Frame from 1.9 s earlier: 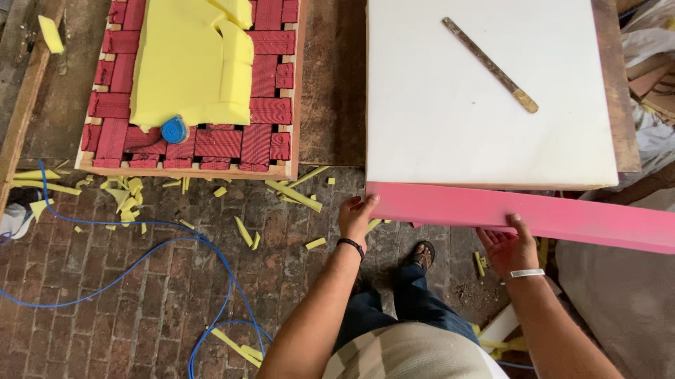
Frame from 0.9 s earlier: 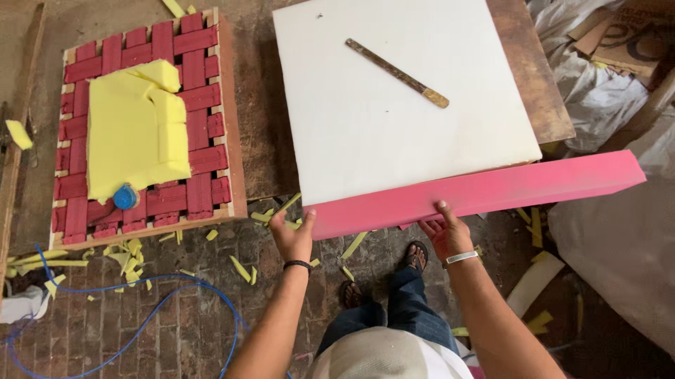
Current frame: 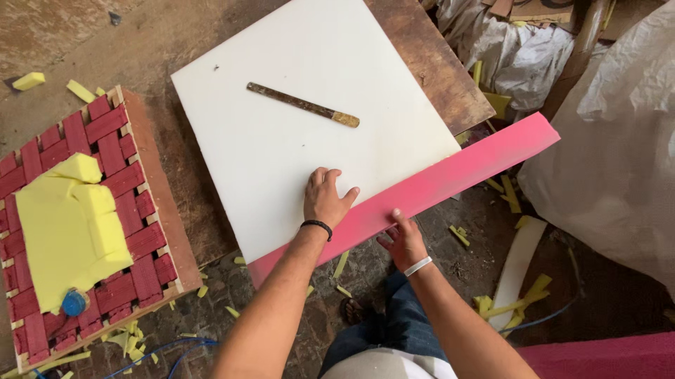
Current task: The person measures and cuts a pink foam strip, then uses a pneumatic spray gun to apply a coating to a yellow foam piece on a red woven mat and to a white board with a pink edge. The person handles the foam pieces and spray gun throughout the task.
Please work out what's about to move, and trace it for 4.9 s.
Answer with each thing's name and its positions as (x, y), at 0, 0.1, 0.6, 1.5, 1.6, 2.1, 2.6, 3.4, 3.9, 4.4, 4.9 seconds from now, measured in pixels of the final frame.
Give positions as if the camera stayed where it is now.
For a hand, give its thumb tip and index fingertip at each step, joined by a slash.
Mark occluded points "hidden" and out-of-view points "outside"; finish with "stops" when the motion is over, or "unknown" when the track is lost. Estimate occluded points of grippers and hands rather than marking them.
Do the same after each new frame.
long pink foam strip: (406, 200) (406, 204) (412, 199) (405, 204) (407, 205) (405, 202) (407, 201) (384, 184) (365, 188) (359, 191) (361, 183)
left hand: (355, 191)/(338, 174) (355, 195)/(336, 177) (400, 163)/(380, 126) (401, 166)/(379, 128) (402, 166)/(380, 128) (404, 166)/(381, 129) (375, 192)/(356, 161) (267, 255)/(270, 259) (269, 247)/(279, 249) (267, 242)/(275, 241) (262, 239)/(267, 231)
right hand: (397, 210)/(391, 210) (430, 197)/(422, 194) (435, 191)/(432, 189) (449, 181)/(441, 187) (470, 174)/(450, 176) (453, 147)/(470, 179) (386, 207)/(380, 213) (300, 232)/(304, 228) (236, 229)/(240, 226) (219, 204)/(223, 201) (249, 175)/(256, 162)

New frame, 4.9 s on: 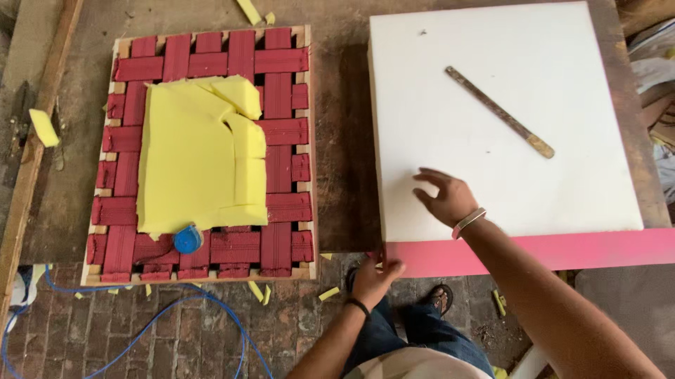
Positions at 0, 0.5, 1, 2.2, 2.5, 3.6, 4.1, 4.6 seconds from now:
long pink foam strip: (533, 253) (549, 279) stops
long metal blade knife: (500, 112) (484, 125) (659, 244) (627, 265) (614, 265) (606, 294) (588, 300) (621, 333)
left hand: (403, 265)/(395, 253) (419, 245)/(414, 230) (600, 269)/(591, 235) (594, 250)/(586, 227) (596, 251)/(589, 226) (589, 258)/(612, 254) (602, 266)/(620, 258) outside
right hand: (416, 194)/(417, 180) (510, 163)/(516, 153) (644, 306)/(656, 285) (617, 301)/(621, 276) (606, 296)/(608, 275) (600, 339)/(604, 315) (587, 359)/(593, 332) (607, 367)/(614, 342)

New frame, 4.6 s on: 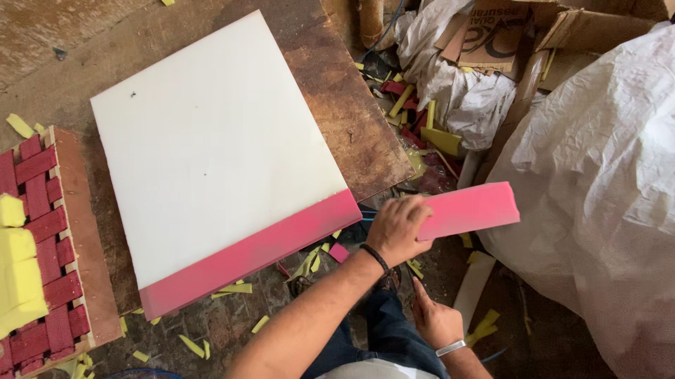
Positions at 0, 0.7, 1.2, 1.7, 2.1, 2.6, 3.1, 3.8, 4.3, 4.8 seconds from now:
short pink foam offcut: (467, 210) (319, 182) (233, 225) (199, 281) (173, 337) (156, 352) (165, 349) outside outside outside
long metal blade knife: (406, 268) (433, 217) (385, 173) (301, 217) (260, 247) (234, 274) (196, 258) (166, 356) outside outside
left hand: (428, 237)/(426, 212) (306, 217)/(326, 217) (239, 263)/(250, 251) (194, 331)/(206, 310) outside/(172, 366) outside/(163, 378) (172, 375)/(180, 372) outside outside outside
right hand: (414, 305)/(414, 278) (429, 268)/(437, 247) (373, 239)/(378, 231) (326, 277)/(326, 273) (294, 300)/(297, 305) (276, 299)/(276, 307) (252, 284)/(256, 287) (217, 342)/(220, 343) outside outside

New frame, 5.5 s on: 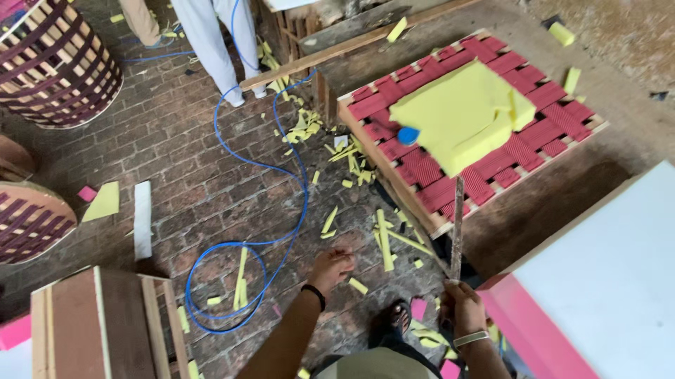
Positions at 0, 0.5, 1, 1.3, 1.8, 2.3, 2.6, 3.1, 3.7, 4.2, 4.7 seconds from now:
long metal blade knife: (457, 232) (472, 180) (445, 119) (408, 90) (390, 50) stops
round blue tape measure: (407, 136) (407, 136) (394, 119) (365, 60) (369, 58) (366, 63) stops
metal spray gun: (340, 2) (340, 2) (340, 2) (340, 2) (340, 2) (340, 2) (340, 2) (340, 2) (340, 2) (340, 2) (355, 16)
left hand: (352, 254)/(353, 247) (392, 196)/(388, 188) (395, 146)/(401, 131) (370, 83)/(370, 68) (362, 78)/(369, 66) (383, 92)/(390, 79) (414, 116)/(427, 102) (417, 130)/(434, 112) (415, 130)/(430, 112) (358, 67)/(361, 63) (361, 40)/(350, 30)
right hand: (448, 282)/(446, 287) (451, 232)/(452, 236) (426, 162)/(423, 169) (392, 118)/(390, 121) (358, 92)/(375, 81) (403, 113)/(412, 107) (421, 134)/(437, 128) (469, 108)/(502, 102) (459, 114)/(495, 110) (418, 92)/(438, 82) (338, 62)/(343, 56)

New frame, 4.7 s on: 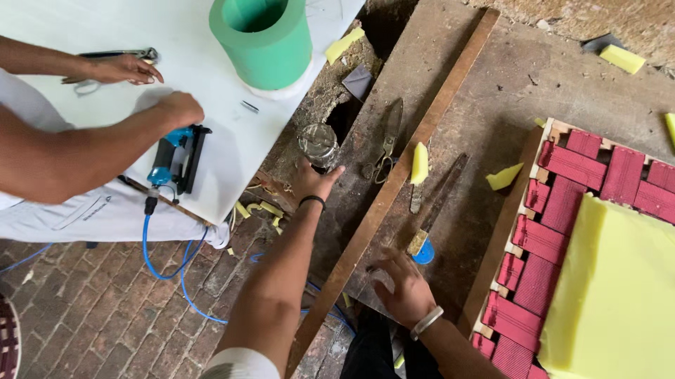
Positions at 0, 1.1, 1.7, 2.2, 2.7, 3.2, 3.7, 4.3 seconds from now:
metal spray gun: (319, 147) (169, 349) outside outside outside outside outside outside
blue air hose: (316, 295) (316, 295) outside outside (472, 340) (468, 336) (475, 314) (484, 302)
left hand: (342, 169)/(307, 153) (221, 320)/(185, 321) outside outside outside outside (500, 376)/(483, 362) (513, 355)/(498, 347)
right hand: (377, 286)/(375, 266) (375, 362)/(371, 334) outside outside (658, 330)/(661, 321) outside outside outside

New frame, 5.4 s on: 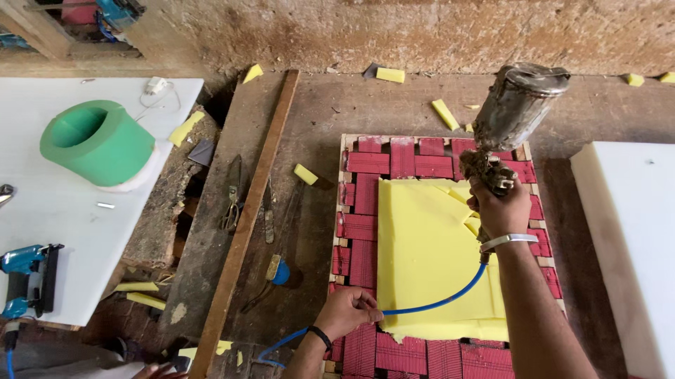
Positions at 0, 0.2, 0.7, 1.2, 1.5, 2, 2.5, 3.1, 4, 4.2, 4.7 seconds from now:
metal spray gun: (512, 124) (533, 122) (586, 125) (641, 134) (648, 145) (653, 160) (656, 194) outside outside outside outside
blue air hose: (427, 306) (437, 307) (470, 304) (484, 310) (485, 315) (489, 328) (498, 362) outside outside outside outside
left hand: (381, 315)/(373, 310) (390, 315)/(382, 308) (419, 313)/(410, 304) (414, 318)/(399, 323) (414, 315)/(402, 317) (420, 321)/(407, 320) (428, 342)/(416, 337) outside outside outside outside
right hand: (472, 180)/(478, 179) (490, 180)/(495, 178) (535, 180)/(545, 179) (582, 182)/(590, 183) (590, 191)/(599, 188) (596, 211)/(611, 199) (606, 244)/(617, 233) (640, 311)/(657, 293) outside outside outside

